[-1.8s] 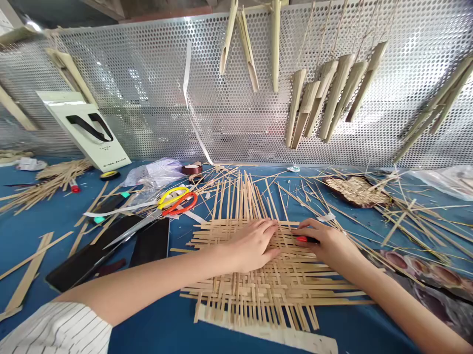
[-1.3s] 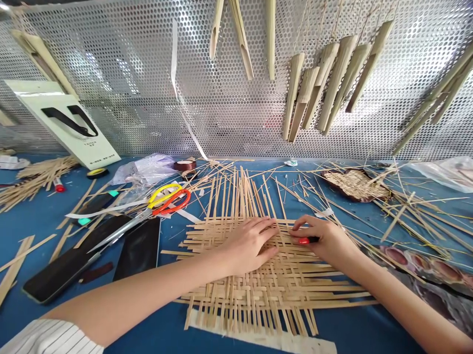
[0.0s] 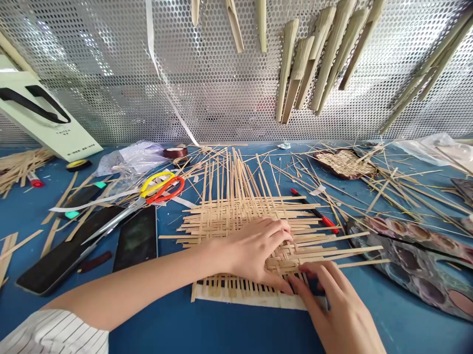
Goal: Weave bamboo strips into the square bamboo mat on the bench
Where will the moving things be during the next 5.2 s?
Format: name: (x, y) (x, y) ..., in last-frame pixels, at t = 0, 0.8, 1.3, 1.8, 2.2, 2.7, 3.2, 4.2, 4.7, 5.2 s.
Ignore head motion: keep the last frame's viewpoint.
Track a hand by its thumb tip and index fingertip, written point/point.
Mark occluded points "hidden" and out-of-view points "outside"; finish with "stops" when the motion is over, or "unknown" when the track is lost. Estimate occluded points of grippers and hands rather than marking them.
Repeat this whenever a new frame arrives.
left hand: (294, 292)/(298, 245) (292, 280)/(293, 238) (293, 268)/(289, 223) (291, 269)/(284, 221) (292, 269)/(283, 222) (286, 256)/(295, 221) (288, 250)/(294, 226) (287, 248)/(288, 228) (287, 247)/(296, 221) (277, 207)/(285, 201)
right hand: (302, 280)/(300, 277) (312, 265)/(308, 251) (283, 225)/(292, 230) (287, 213)/(289, 220) (281, 214)/(281, 220) (309, 254)/(316, 228) (297, 266)/(314, 236) (302, 278)/(313, 275) (298, 283)/(307, 281) (324, 280)/(330, 265)

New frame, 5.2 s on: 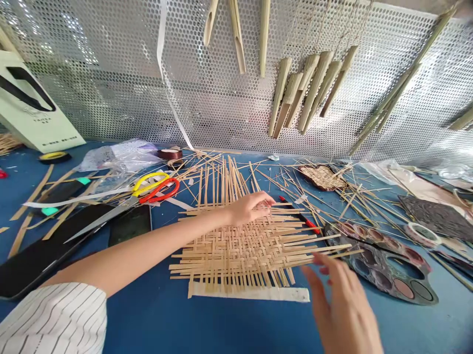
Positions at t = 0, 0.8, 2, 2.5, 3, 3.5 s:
left hand: (269, 210)/(275, 206) (261, 205)/(268, 211) (256, 197)/(268, 201) (254, 213)/(262, 206) (252, 214)/(259, 204) (250, 214)/(257, 205)
right hand: (308, 268)/(311, 258) (270, 214)/(270, 218) (270, 212)/(274, 215) (270, 209)/(265, 206) (273, 210)/(263, 202) (272, 210)/(262, 207)

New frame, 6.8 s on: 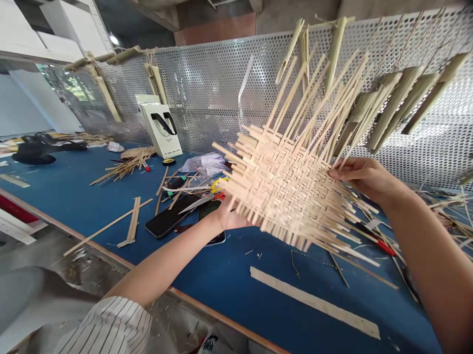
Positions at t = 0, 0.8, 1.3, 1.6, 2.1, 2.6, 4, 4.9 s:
square woven bamboo mat: (290, 187) (261, 159) (274, 150) (275, 149) (273, 157) (272, 150) stops
left hand: (249, 192)/(262, 201) (251, 192)/(250, 187) (248, 187)/(250, 190) (260, 198)/(262, 189) (260, 194)/(262, 184) (266, 205)/(266, 197) (265, 205)/(264, 190) (266, 204)/(262, 190)
right hand: (332, 176)/(336, 169) (296, 179)/(294, 180) (297, 177)/(295, 179) (294, 178)/(291, 177) (283, 186)/(277, 187) (280, 194)/(273, 190) (274, 200)/(270, 196) (273, 198)/(270, 196)

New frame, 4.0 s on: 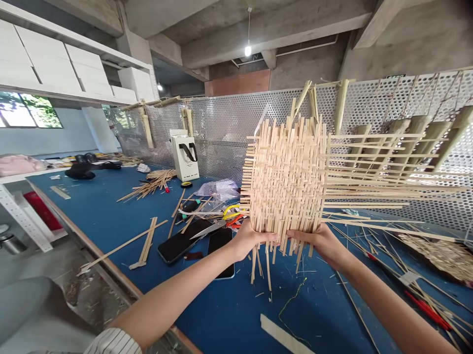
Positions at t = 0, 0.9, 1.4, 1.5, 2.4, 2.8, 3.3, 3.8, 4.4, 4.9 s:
square woven bamboo mat: (287, 179) (288, 181) (281, 191) (289, 188) (292, 204) (279, 203) (263, 188) (269, 190) (268, 188) (275, 195)
left hand: (280, 239)/(279, 223) (281, 238)/(277, 222) (271, 223)/(281, 220) (259, 211)/(277, 216) (258, 215)/(265, 215) (266, 222)/(266, 218) (264, 213)/(264, 210) (270, 219)/(270, 217) (271, 224)/(274, 219) (286, 261)/(288, 234)
right hand: (290, 235)/(285, 230) (289, 233)/(285, 230) (305, 220)/(303, 224) (315, 218)/(315, 223) (339, 224)/(330, 219) (344, 201)/(352, 190) (290, 221)/(284, 209) (324, 198)/(312, 197) (330, 196)/(323, 194) (330, 199)/(328, 198)

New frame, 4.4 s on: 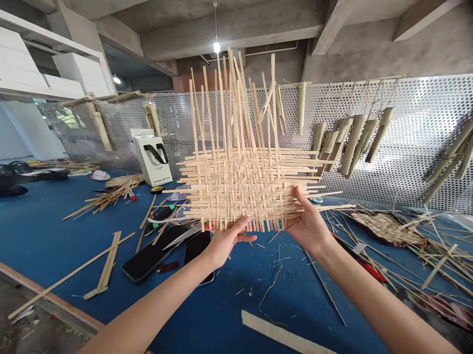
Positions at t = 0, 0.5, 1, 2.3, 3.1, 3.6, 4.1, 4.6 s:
square woven bamboo mat: (241, 187) (249, 193) (277, 185) (267, 199) (262, 200) (263, 197) (260, 202) (290, 228)
left hand: (246, 221)/(249, 216) (261, 255)/(262, 229) (232, 216)/(244, 211) (240, 223)/(244, 222) (247, 229)/(250, 226) (246, 227)/(248, 218) (246, 227)/(247, 221) (262, 253)/(270, 238)
right hand: (295, 188)/(290, 187) (297, 191)/(295, 190) (322, 183)/(321, 183) (307, 191)/(306, 190) (296, 207)/(296, 202) (300, 207)/(299, 203) (326, 193)/(334, 188) (259, 223)/(257, 196)

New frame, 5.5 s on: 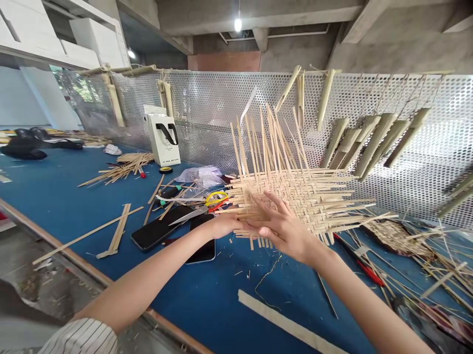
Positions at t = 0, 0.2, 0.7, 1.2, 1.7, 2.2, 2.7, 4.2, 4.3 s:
square woven bamboo mat: (285, 205) (281, 198) (268, 189) (272, 190) (286, 211) (302, 223) (303, 225) (290, 213) (290, 212)
left hand: (254, 228)/(263, 212) (252, 224)/(260, 208) (250, 215)/(254, 205) (248, 215)/(250, 206) (260, 232)/(267, 220) (268, 245)/(278, 232) (268, 246)/(278, 233) (261, 233)/(268, 220) (261, 232)/(268, 220)
right hand: (258, 232)/(246, 221) (261, 230)/(250, 224) (283, 214)/(272, 218) (329, 192)/(316, 206) (281, 205)/(279, 183) (268, 212)/(273, 183) (264, 216)/(261, 192) (306, 192)/(295, 180) (309, 191)/(298, 179)

